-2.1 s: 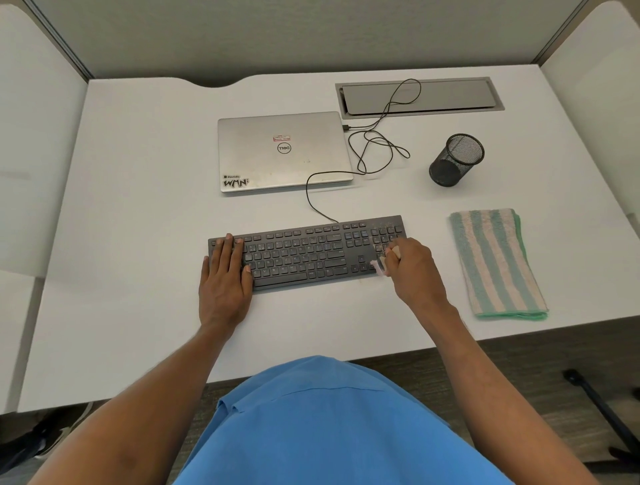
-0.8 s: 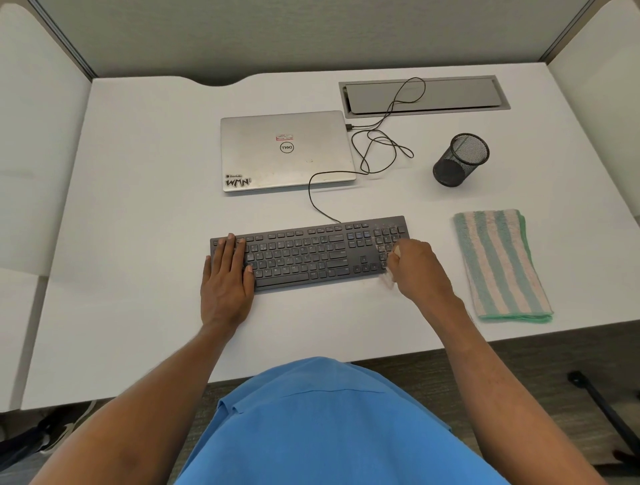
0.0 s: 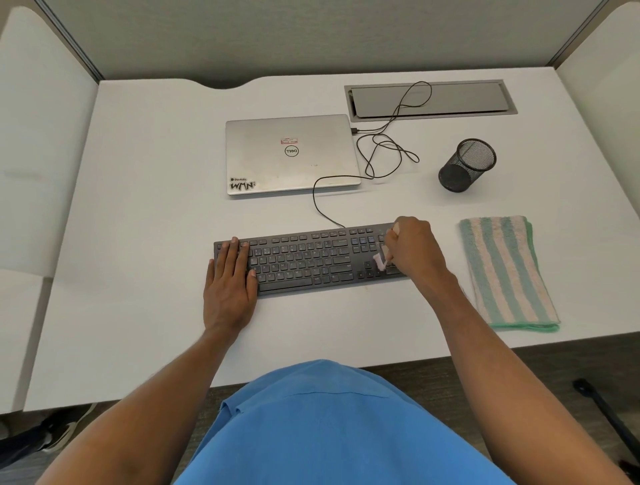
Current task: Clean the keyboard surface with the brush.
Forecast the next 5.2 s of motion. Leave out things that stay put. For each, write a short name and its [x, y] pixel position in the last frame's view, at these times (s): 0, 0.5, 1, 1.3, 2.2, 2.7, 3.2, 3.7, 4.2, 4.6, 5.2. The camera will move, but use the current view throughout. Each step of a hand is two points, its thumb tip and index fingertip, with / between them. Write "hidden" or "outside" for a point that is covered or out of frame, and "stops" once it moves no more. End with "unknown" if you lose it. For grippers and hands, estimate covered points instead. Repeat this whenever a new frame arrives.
small wooden-handled brush: [387, 252] [386, 229] [389, 217] [384, 206] [389, 210] [386, 213] [376, 214] [382, 214] [388, 213] [407, 214] [395, 207]
right hand: [394, 228]/[395, 242] [395, 209]/[394, 221] [399, 198]/[397, 210] [395, 189]/[390, 195] [393, 193]/[392, 199] [394, 198]/[389, 202] [382, 208]/[380, 211] [384, 209]/[383, 211] [390, 208]/[389, 211] [405, 205]/[402, 209] [395, 199]/[393, 202]

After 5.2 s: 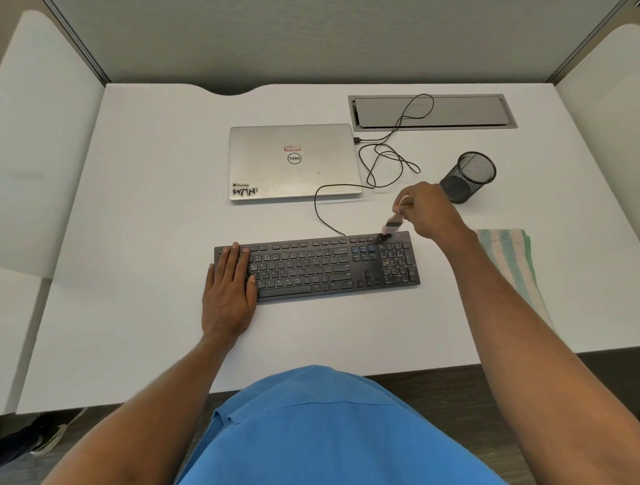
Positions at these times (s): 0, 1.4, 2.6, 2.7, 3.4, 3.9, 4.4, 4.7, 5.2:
small wooden-handled brush: [396, 218] [409, 224] [409, 222] [416, 222] [407, 220] [408, 224] [407, 223] [425, 226] [412, 228]
right hand: [397, 210]/[394, 213] [410, 216]/[408, 220] [418, 213]/[414, 217] [425, 214]/[420, 218] [415, 213]/[410, 217] [412, 216]/[409, 219] [411, 215]/[409, 219] [427, 218]/[424, 222] [418, 221]/[415, 224]

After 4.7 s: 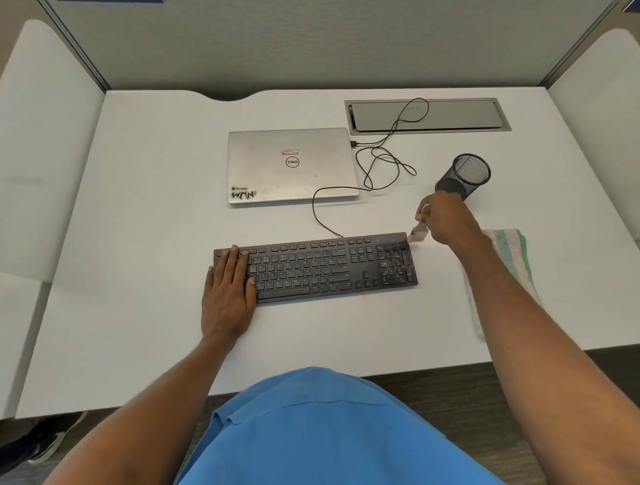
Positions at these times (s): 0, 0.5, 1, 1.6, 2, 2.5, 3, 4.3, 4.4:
small wooden-handled brush: [421, 227] [409, 228] [384, 230] [385, 229] [405, 227] [408, 226] [391, 235] [392, 236] [397, 241]
right hand: [423, 218]/[420, 223] [415, 221]/[412, 224] [387, 222]/[386, 226] [387, 223]/[388, 227] [413, 215]/[406, 218] [412, 214]/[410, 221] [395, 224]/[392, 232] [398, 221]/[396, 230] [402, 220]/[402, 231]

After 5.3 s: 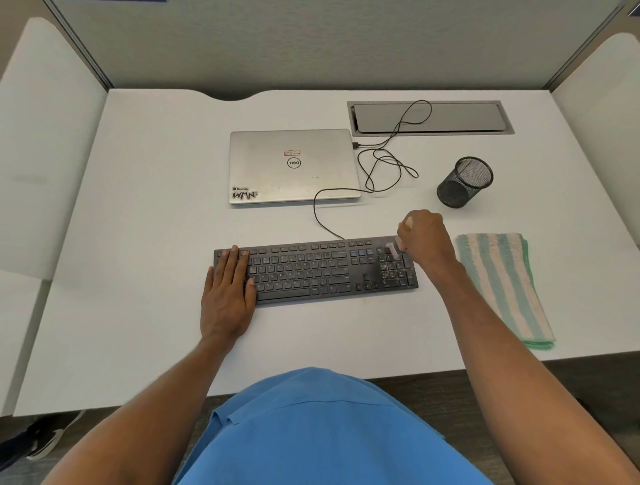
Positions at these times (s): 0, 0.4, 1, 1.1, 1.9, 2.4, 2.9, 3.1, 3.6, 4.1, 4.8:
small wooden-handled brush: [400, 244] [399, 243] [407, 233] [406, 236] [406, 238] [408, 242] [409, 234] [411, 239] [417, 241] [419, 245] [421, 251]
right hand: [406, 221]/[408, 229] [407, 220]/[407, 227] [415, 217]/[415, 227] [415, 220]/[414, 228] [415, 221]/[413, 228] [416, 220]/[415, 227] [417, 216]/[415, 223] [418, 220]/[417, 225] [423, 219]/[423, 223] [427, 226]/[425, 231] [424, 231]/[425, 236]

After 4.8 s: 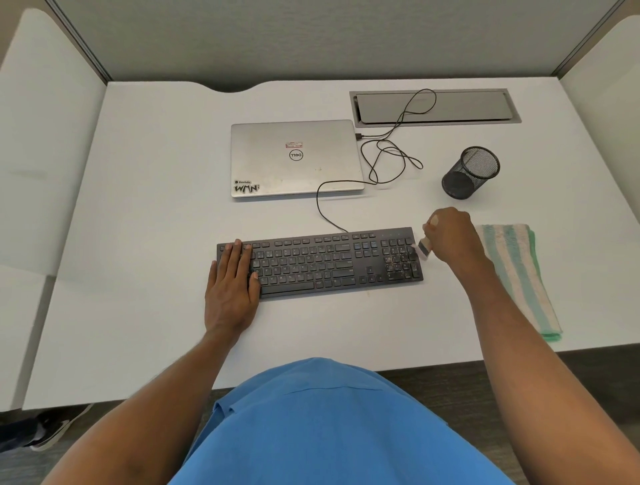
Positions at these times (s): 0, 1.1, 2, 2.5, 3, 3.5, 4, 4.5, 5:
small wooden-handled brush: [426, 243] [391, 238] [384, 236] [419, 234] [416, 236] [412, 239] [410, 243] [413, 244] [417, 238]
right hand: [429, 223]/[431, 228] [396, 230]/[392, 235] [392, 230]/[389, 234] [427, 228]/[420, 232] [429, 229]/[424, 233] [419, 229]/[414, 237] [417, 230]/[415, 237] [420, 232]/[417, 239] [425, 229]/[420, 236]

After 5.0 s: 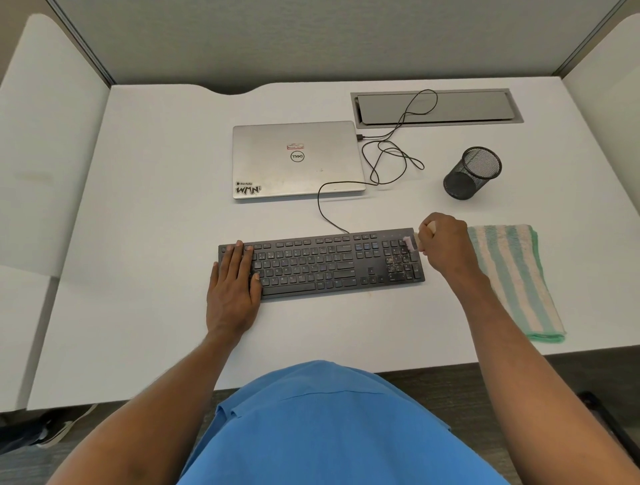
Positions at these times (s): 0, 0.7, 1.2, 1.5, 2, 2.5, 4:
small wooden-handled brush: [418, 239] [420, 256] [419, 262] [418, 250] [423, 246] [428, 259] [433, 256]
right hand: [426, 230]/[422, 237] [429, 241]/[423, 247] [430, 248]/[423, 257] [427, 237]/[422, 245] [430, 235]/[425, 243] [437, 246]/[433, 254] [444, 245]/[437, 253]

